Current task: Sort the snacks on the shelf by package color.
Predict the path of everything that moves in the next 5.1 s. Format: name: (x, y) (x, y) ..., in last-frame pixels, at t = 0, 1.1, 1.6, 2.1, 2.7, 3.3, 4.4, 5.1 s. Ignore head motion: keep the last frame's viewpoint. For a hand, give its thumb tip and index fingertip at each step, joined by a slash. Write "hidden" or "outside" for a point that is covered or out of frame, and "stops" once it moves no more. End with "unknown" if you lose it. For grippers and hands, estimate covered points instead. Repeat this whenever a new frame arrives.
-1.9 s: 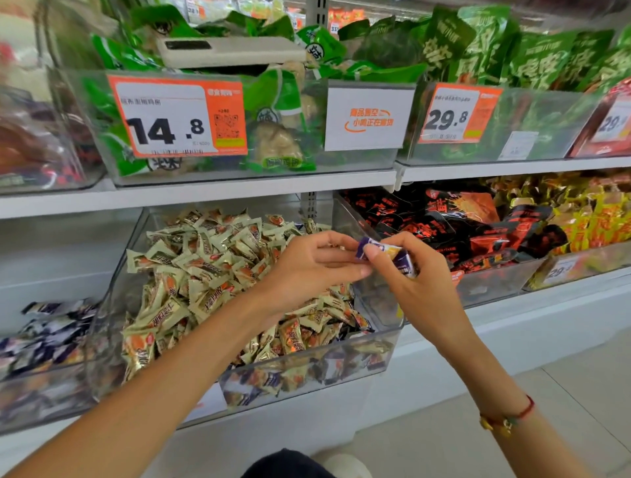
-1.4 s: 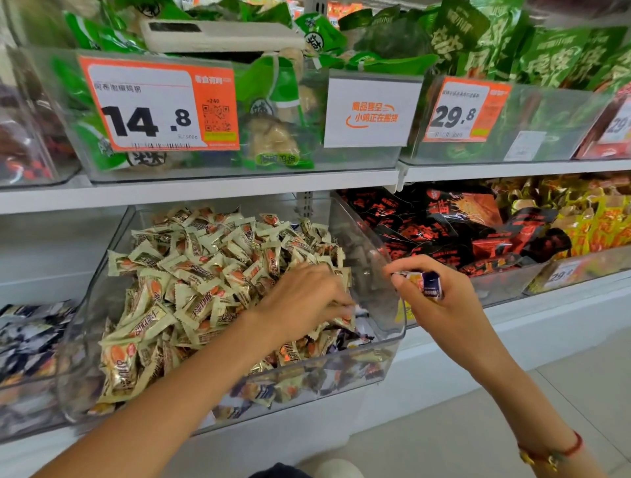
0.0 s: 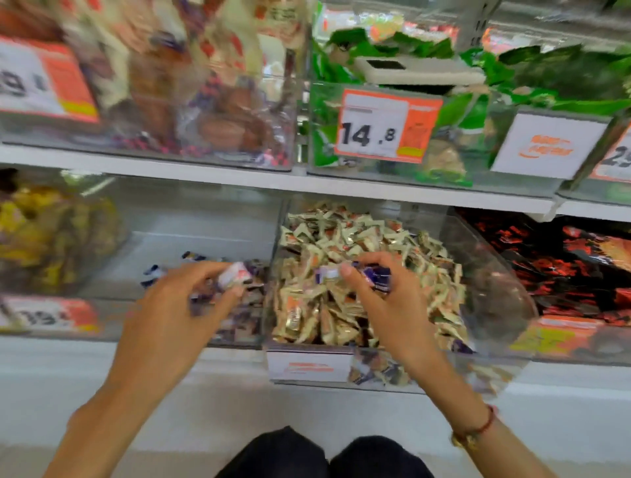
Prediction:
left hand: (244, 292)/(244, 270) (448, 322)/(466, 299) (422, 304)/(450, 302) (481, 337)/(494, 326) (468, 344)/(485, 326) (423, 294)/(420, 298) (414, 288)/(426, 277) (428, 324)/(427, 315)
right hand: (342, 267)/(347, 271) (521, 330)/(510, 290) (525, 330)/(509, 296) (524, 332)/(525, 300) (519, 332)/(516, 309) (470, 307)/(449, 301) (432, 293)/(427, 288) (457, 257)/(454, 255)

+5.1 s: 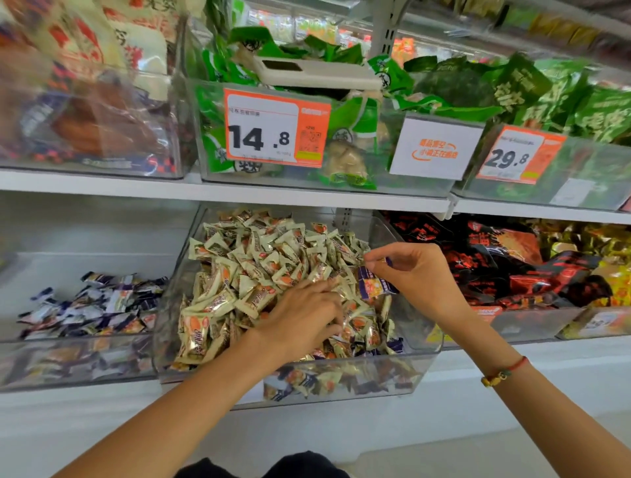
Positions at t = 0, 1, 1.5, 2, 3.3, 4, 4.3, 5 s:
purple and white candy packet: (374, 285) (190, 260) hidden hidden hidden hidden hidden hidden
purple and white candy packet: hidden hidden hidden hidden hidden (407, 282) (417, 285) (352, 283)
left hand: (348, 328)/(348, 318) (58, 287)/(56, 289) (110, 298)/(125, 270) (384, 352)/(397, 333) (400, 350)/(396, 341) (392, 293)/(391, 292) (366, 321)/(374, 305) (319, 335)/(330, 299)
right hand: (368, 260)/(364, 258) (161, 258)/(153, 251) (235, 278)/(231, 273) (418, 308)/(402, 291) (422, 309)/(423, 295) (410, 279)/(399, 284) (416, 280)/(400, 288) (350, 279)/(342, 269)

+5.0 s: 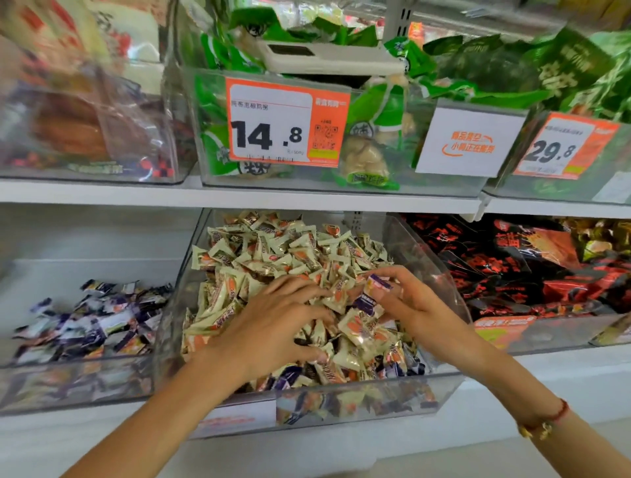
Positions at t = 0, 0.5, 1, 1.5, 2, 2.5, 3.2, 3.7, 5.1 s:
purple and white candy packet: (373, 295) (207, 300) (184, 308) (182, 308) (181, 309) (180, 310) (183, 308) (182, 303) hidden
purple and white candy packet: hidden hidden hidden hidden hidden hidden hidden (262, 302) (237, 293)
left hand: (337, 353)/(347, 311) (214, 305)/(215, 280) (188, 314)/(195, 292) (186, 319)/(192, 291) (185, 319)/(189, 292) (186, 319)/(191, 292) (185, 318)/(194, 286) (190, 309)/(197, 280) (230, 307)/(237, 258)
right hand: (370, 290)/(361, 278) (257, 321)/(246, 297) (236, 346)/(220, 324) (316, 273)/(303, 248) (220, 355)/(203, 317) (307, 296)/(280, 277) (261, 305)/(253, 292) (234, 320)/(259, 302) (245, 278)/(249, 276)

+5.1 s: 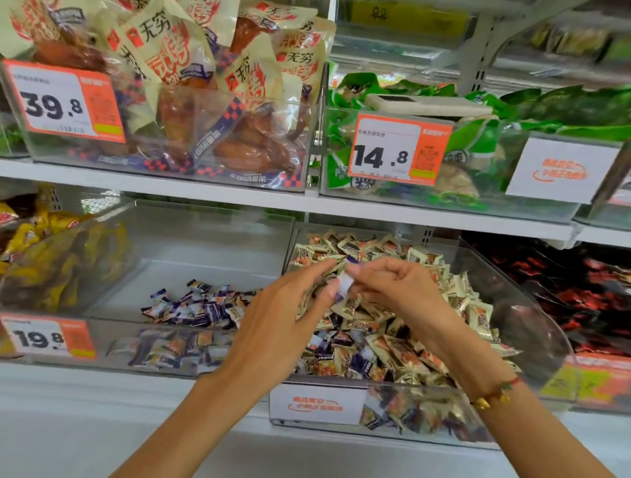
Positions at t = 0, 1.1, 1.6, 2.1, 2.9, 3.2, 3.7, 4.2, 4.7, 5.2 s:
purple and white candy packet: (343, 283) (320, 264) (281, 263) hidden hidden hidden hidden hidden hidden hidden
purple and white candy packet: hidden (392, 300) (354, 327) hidden hidden hidden hidden hidden hidden hidden
purple and white candy packet: hidden hidden hidden hidden hidden (340, 296) (315, 259) hidden hidden hidden
left hand: (344, 289)/(347, 253) (324, 271)/(333, 244) (286, 267)/(293, 245) (221, 288)/(229, 260) (280, 287)/(286, 272) (300, 288)/(305, 262) (306, 269)/(307, 248) (231, 274)/(234, 260) (284, 296)/(285, 275) (285, 293)/(285, 276)
right hand: (351, 271)/(348, 274) (379, 303)/(372, 302) (337, 351)/(336, 340) (253, 280)/(247, 246) (321, 343)/(311, 324) (337, 296)/(328, 285) (315, 267)/(302, 254) (285, 262)/(276, 258) (288, 361)/(291, 318) (306, 333)/(299, 313)

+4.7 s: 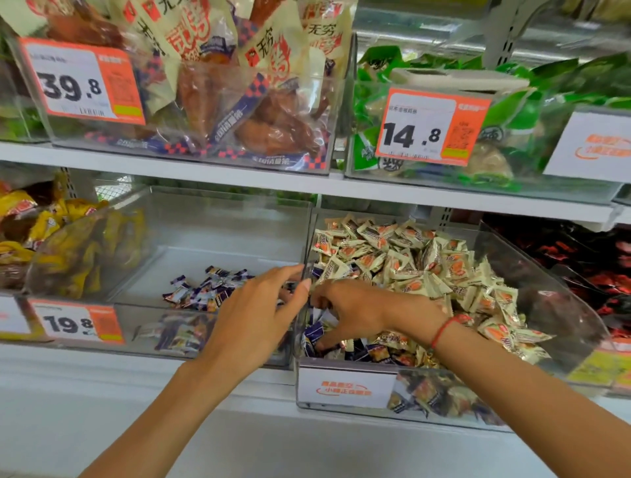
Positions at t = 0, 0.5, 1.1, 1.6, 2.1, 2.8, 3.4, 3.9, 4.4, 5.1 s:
purple and white candy packet: hidden (336, 305) (354, 251) hidden hidden hidden hidden hidden hidden hidden
purple and white candy packet: hidden hidden hidden hidden hidden (351, 297) (328, 308) (304, 253) hidden hidden
left hand: (310, 281)/(308, 260) (311, 278)/(308, 261) (345, 264)/(347, 246) (241, 260)/(247, 235) (309, 288)/(314, 256) (310, 286)/(313, 258) (311, 287)/(314, 255) (314, 261)/(314, 237) (310, 286)/(312, 261) (336, 281)/(327, 244)
right hand: (312, 345)/(312, 303) (331, 318)/(322, 298) (361, 253)/(354, 236) (272, 265)/(262, 226) (330, 357)/(310, 322) (351, 307)/(351, 289) (321, 317)/(318, 311) (321, 239)/(307, 254) (318, 359)/(309, 337) (349, 263)/(345, 245)

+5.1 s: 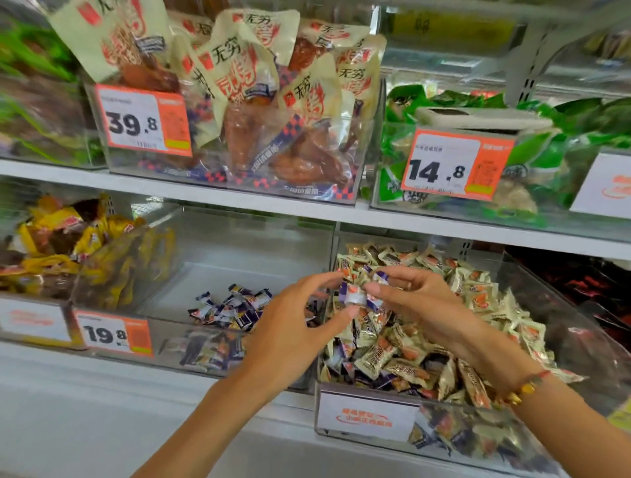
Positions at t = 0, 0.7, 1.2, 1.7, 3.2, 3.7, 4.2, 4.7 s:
purple and white candy packet: hidden hidden hidden hidden (315, 266) (319, 270) (327, 268) (286, 250)
purple and white candy packet: hidden hidden hidden hidden hidden (363, 334) (349, 278) (304, 258)
left hand: (361, 309)/(352, 272) (282, 288)/(284, 266) (344, 317)/(340, 277) (342, 320)/(339, 277) (326, 272)/(323, 264) (335, 269)/(336, 276) (329, 263)/(350, 263) (308, 248)/(300, 248)
right hand: (373, 291)/(367, 272) (329, 275)/(328, 273) (337, 342)/(329, 300) (426, 375)/(398, 344) (376, 348)/(348, 333) (363, 343)/(353, 319) (340, 292)/(346, 264) (341, 290)/(343, 241)

